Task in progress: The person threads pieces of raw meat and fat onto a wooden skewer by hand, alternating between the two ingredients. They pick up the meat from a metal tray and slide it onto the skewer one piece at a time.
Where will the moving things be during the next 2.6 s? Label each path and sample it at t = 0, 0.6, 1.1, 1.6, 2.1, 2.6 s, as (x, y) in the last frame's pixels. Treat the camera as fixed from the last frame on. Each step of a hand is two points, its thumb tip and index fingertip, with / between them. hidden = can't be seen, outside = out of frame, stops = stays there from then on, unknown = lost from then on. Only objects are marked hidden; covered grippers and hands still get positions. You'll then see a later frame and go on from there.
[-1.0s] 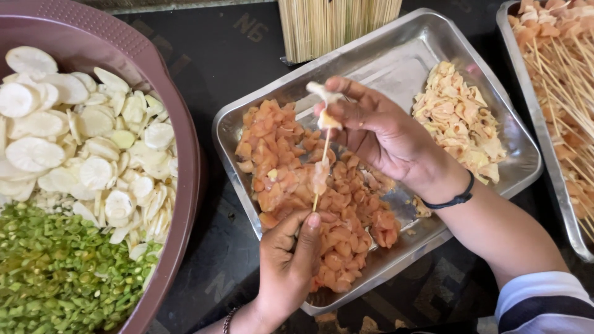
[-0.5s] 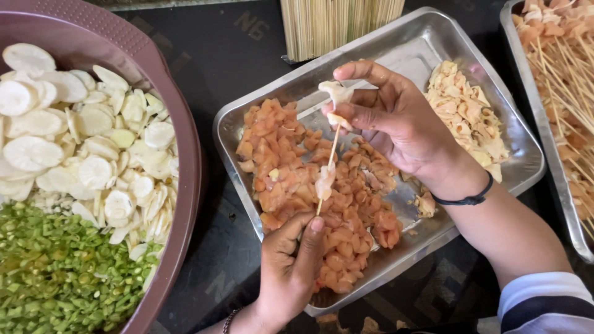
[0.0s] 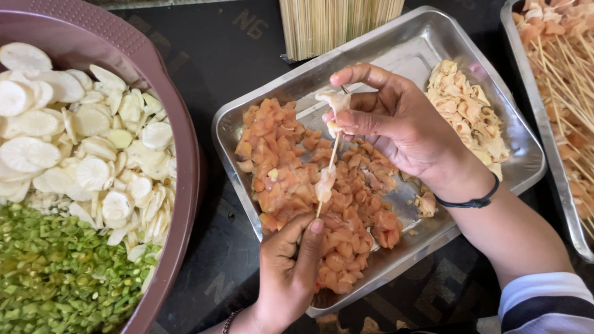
pale piece of fat: (337, 106) (340, 101) (344, 111) (345, 117) (337, 119) (336, 111)
right hand: (354, 118)/(336, 82) (348, 127)/(339, 85) (340, 130)/(340, 105) (343, 130)/(343, 112) (336, 138)/(335, 110) (346, 130)/(341, 94)

